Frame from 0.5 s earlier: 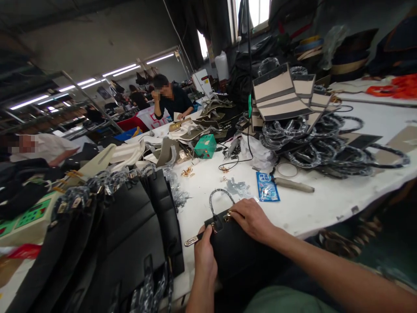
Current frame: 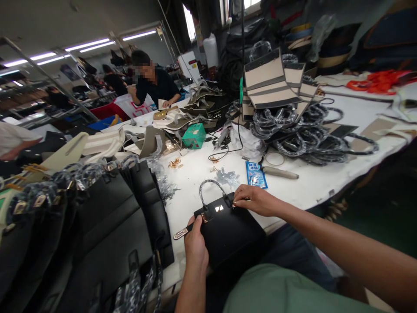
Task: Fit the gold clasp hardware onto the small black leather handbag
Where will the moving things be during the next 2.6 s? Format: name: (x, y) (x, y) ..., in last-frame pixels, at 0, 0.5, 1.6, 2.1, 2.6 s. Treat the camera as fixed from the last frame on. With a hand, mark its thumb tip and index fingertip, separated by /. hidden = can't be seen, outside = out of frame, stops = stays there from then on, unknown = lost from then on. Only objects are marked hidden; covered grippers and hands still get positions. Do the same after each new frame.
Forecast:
left hand: (200, 216)/(200, 212) (200, 216)/(199, 213) (200, 217)/(200, 213) (191, 211)/(204, 208) (204, 183)/(225, 197)

